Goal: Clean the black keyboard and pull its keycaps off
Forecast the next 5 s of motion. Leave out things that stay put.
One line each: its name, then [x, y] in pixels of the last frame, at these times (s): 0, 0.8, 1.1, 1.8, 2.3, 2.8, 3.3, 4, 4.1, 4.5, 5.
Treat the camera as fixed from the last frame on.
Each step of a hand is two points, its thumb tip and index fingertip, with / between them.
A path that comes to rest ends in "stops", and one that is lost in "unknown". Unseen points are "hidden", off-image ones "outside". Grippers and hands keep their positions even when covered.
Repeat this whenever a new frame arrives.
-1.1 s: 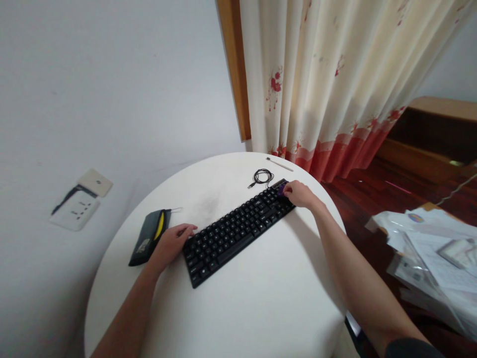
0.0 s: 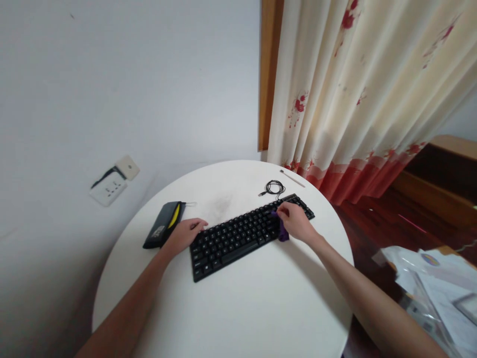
purple cleaning cloth: [282, 227] [185, 279] [225, 234] [266, 208] [318, 194] [312, 197] stops
black keyboard: [250, 232] [250, 232] [250, 232] [250, 232] [250, 232] [250, 232] [254, 240] [267, 334] stops
coiled black USB cable: [274, 187] [274, 187] [274, 187] [274, 187] [274, 187] [274, 187] [274, 187] [291, 225] [298, 228] [317, 234] [320, 239]
gray and yellow pouch: [165, 224] [165, 224] [165, 224] [165, 224] [165, 224] [165, 224] [165, 224] [165, 224] [162, 219] [148, 234] [149, 240]
left hand: [206, 223]/[208, 228] [206, 224]/[209, 228] [206, 224]/[209, 229] [205, 223]/[208, 228] [204, 222]/[206, 228] [204, 223]/[207, 228] [212, 228]/[215, 235] [190, 227]/[193, 228] [190, 222]/[188, 213] [162, 236]/[168, 223] [190, 208]/[192, 209]
right hand: [281, 213]/[279, 216] [200, 280]/[192, 283] [227, 221]/[223, 226] [268, 195]/[269, 199] [320, 186]/[319, 185] [316, 187]/[314, 185] [288, 203]/[287, 207] [299, 238]/[292, 233] [303, 239]/[298, 235] [321, 248]/[319, 241] [292, 291]/[284, 267]

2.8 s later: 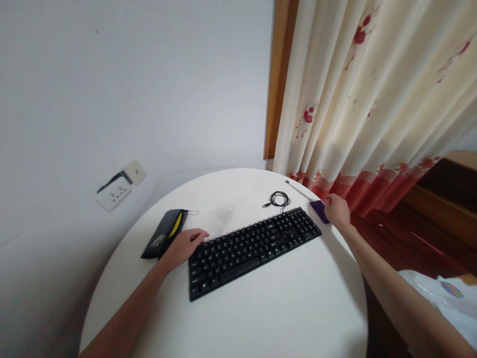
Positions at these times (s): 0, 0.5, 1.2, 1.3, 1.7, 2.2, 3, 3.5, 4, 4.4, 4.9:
black keyboard: [253, 248] [257, 260] outside stops
coiled black USB cable: [279, 199] [279, 199] [297, 242] [303, 245] [325, 254] [329, 262] stops
gray and yellow pouch: [165, 233] [165, 233] [165, 233] [162, 228] [147, 242] [148, 247] stops
wire keycap puller: [189, 212] [189, 212] [189, 212] [189, 212] [189, 212] [191, 215] [220, 270] [194, 269] [192, 277] [196, 262] [197, 252]
left hand: [206, 233]/[208, 239] [214, 241]/[216, 247] [190, 239]/[193, 239] [191, 232]/[190, 221] [162, 245]/[170, 231] [192, 216]/[195, 217] [189, 274]/[199, 269] [169, 268]/[186, 261] [167, 272]/[186, 274] [171, 271]/[187, 274] [182, 246]/[193, 251]
right hand: [324, 201]/[322, 198] [293, 216]/[293, 221] [305, 257]/[298, 250] [310, 259]/[304, 252] [329, 271]/[327, 261] [296, 320]/[288, 291] [210, 288]/[214, 300] [181, 281]/[185, 289] [179, 291]/[181, 299] [188, 273]/[183, 252] [186, 275]/[188, 270]

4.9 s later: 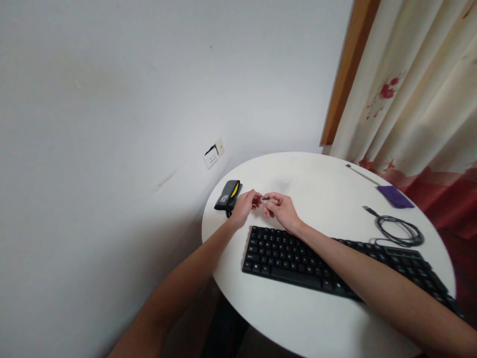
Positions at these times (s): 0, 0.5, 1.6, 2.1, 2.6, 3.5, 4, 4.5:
wire keycap puller: [265, 198] [263, 206] [256, 221] [266, 208] [277, 196] [277, 199] [281, 192] [276, 197]
black keycap: hidden hidden hidden [257, 221] [262, 210] [268, 206] [268, 202] [266, 203]
left hand: [255, 190]/[260, 198] [259, 198]/[260, 207] [260, 204]/[262, 209] [259, 228]/[263, 226] [262, 210]/[265, 207] [268, 204]/[271, 208] [268, 205]/[269, 200] [269, 205]/[269, 207]
right hand: [263, 202]/[262, 203] [259, 211]/[266, 218] [255, 226]/[255, 228] [258, 213]/[263, 220] [269, 196]/[271, 204] [273, 197]/[275, 203] [275, 193]/[274, 198] [270, 200]/[270, 206]

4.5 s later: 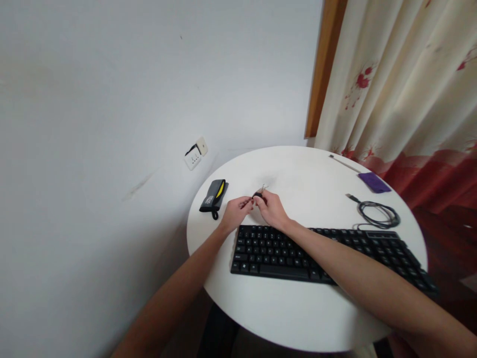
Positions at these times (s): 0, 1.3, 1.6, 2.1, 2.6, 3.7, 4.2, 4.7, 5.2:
wire keycap puller: [259, 195] [267, 190] [264, 189] [257, 206] [256, 209] [275, 192] stops
black keycap: [251, 201] [253, 188] stops
left hand: [255, 202]/[256, 205] [254, 192]/[256, 189] [253, 192]/[255, 187] [256, 191]/[260, 188] [260, 203]/[262, 207] [267, 206]/[274, 203] [270, 207]/[275, 201] [269, 207]/[272, 197] [270, 205]/[274, 192]
right hand: [255, 198]/[256, 204] [263, 189]/[263, 195] [261, 190]/[261, 196] [253, 210]/[257, 216] [255, 212]/[258, 220] [272, 194]/[273, 201] stops

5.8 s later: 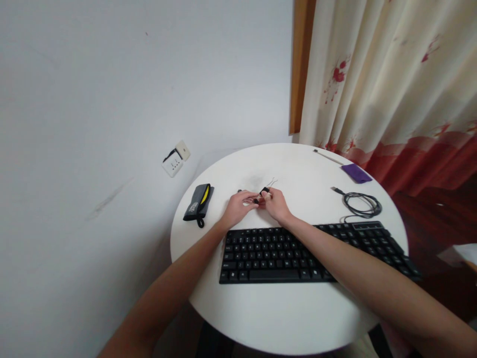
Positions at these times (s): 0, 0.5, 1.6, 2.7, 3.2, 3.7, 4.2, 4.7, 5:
wire keycap puller: [265, 190] [266, 188] [269, 188] [268, 188] [255, 195] [246, 215] stops
black keycap: [256, 201] [254, 197] [247, 200] [246, 190] stops
left hand: [258, 206]/[259, 197] [255, 201]/[257, 191] [255, 203]/[251, 200] [249, 195]/[249, 191] [248, 193]/[248, 191] [252, 191]/[253, 182] [254, 192]/[255, 195] [255, 193]/[256, 196] [253, 215]/[255, 215]
right hand: [261, 192]/[259, 197] [262, 190]/[260, 193] [265, 188]/[263, 194] [264, 187]/[263, 195] [252, 199]/[252, 204] [246, 221]/[254, 227] [244, 223]/[252, 231] stops

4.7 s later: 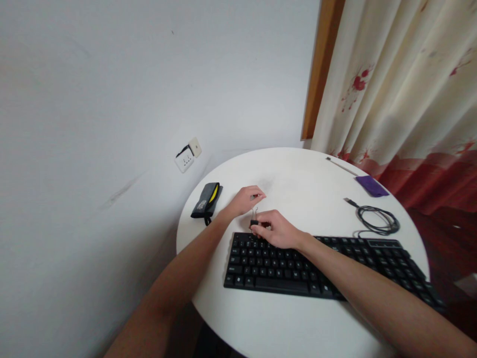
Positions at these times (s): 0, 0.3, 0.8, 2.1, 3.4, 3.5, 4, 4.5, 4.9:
wire keycap puller: [254, 223] [255, 220] [258, 217] [286, 188] [285, 188] [285, 188] [283, 189] [280, 186] [267, 215]
black keycap: hidden hidden [257, 234] [264, 206] [261, 194] stops
left hand: [265, 197]/[266, 200] [263, 219]/[264, 219] [252, 243]/[255, 235] [260, 202]/[267, 201] [261, 196]/[263, 193] [261, 196]/[262, 192] [260, 196]/[261, 192] [260, 196]/[261, 190] [271, 214]/[276, 213]
right hand: [253, 228]/[258, 237] [254, 225]/[259, 235] [254, 221]/[257, 230] [283, 187]/[280, 192] [281, 189]/[279, 193] [281, 189]/[279, 193] [279, 189]/[277, 194] [276, 188]/[273, 195] [264, 219]/[264, 227]

